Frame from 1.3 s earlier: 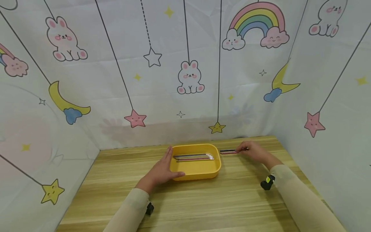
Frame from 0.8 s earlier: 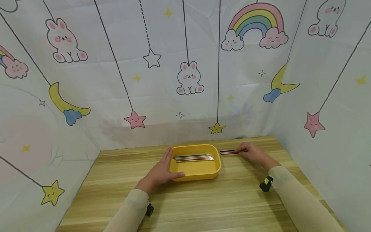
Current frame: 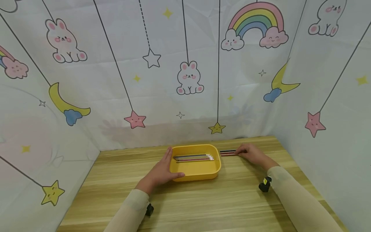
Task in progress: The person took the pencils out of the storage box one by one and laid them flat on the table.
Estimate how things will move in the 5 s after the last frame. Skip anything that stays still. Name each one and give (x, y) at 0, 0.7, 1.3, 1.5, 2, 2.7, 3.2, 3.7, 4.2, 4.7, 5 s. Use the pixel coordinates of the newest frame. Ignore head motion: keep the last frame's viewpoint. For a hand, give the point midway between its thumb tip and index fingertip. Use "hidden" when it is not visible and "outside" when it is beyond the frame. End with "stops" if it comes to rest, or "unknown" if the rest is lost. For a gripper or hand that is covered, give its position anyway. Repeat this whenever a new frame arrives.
right hand: (232, 153) (232, 153) (231, 153) (232, 153) (232, 151) (211, 151) (196, 158) (188, 162) stops

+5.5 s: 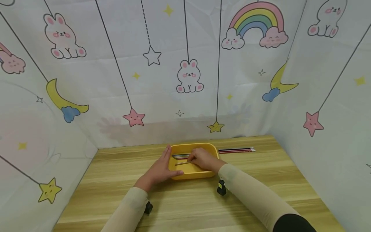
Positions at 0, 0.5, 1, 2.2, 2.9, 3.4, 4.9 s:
yellow pencil: (193, 162) (192, 160) (193, 157) (215, 148) (230, 146) (235, 145) (238, 149)
right hand: (186, 161) (185, 160) (187, 157) (210, 149) (222, 146) (228, 145) (232, 149)

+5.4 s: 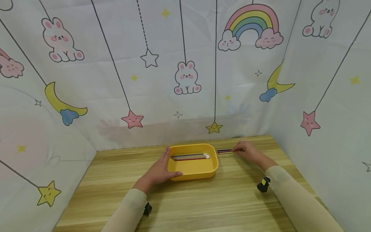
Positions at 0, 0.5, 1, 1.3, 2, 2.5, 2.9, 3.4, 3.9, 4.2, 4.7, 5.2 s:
right hand: (229, 151) (228, 152) (228, 153) (228, 153) (227, 153) (228, 153) (228, 153) (228, 153) (227, 152) (220, 149) (203, 152) (192, 157)

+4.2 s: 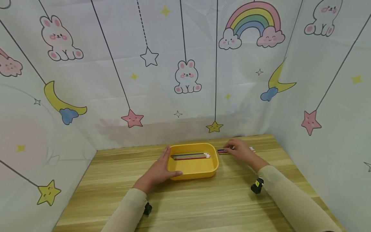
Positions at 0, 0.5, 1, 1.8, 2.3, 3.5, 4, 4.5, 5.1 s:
right hand: (220, 148) (204, 151) (193, 156) (186, 159) (186, 160) (185, 160) (185, 158) (185, 157) (189, 155)

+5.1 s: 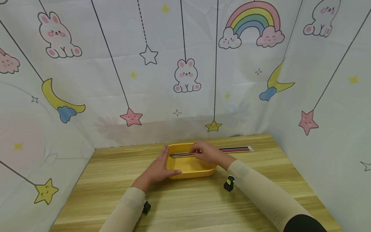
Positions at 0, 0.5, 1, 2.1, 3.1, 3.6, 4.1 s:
red pencil: (194, 153) (202, 151) (213, 148) (224, 145) (234, 145) (236, 146) (237, 147)
right hand: (188, 154) (197, 151) (205, 148) (217, 146) (226, 145) (229, 146) (230, 147)

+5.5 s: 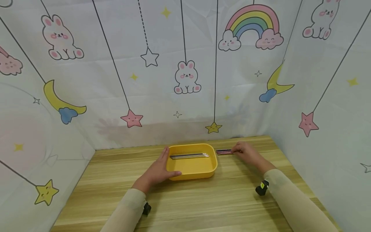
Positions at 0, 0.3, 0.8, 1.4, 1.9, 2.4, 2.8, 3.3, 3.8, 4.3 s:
right hand: (228, 153) (228, 153) (228, 154) (228, 154) (228, 154) (228, 154) (220, 150) (205, 149) (190, 157) (186, 157)

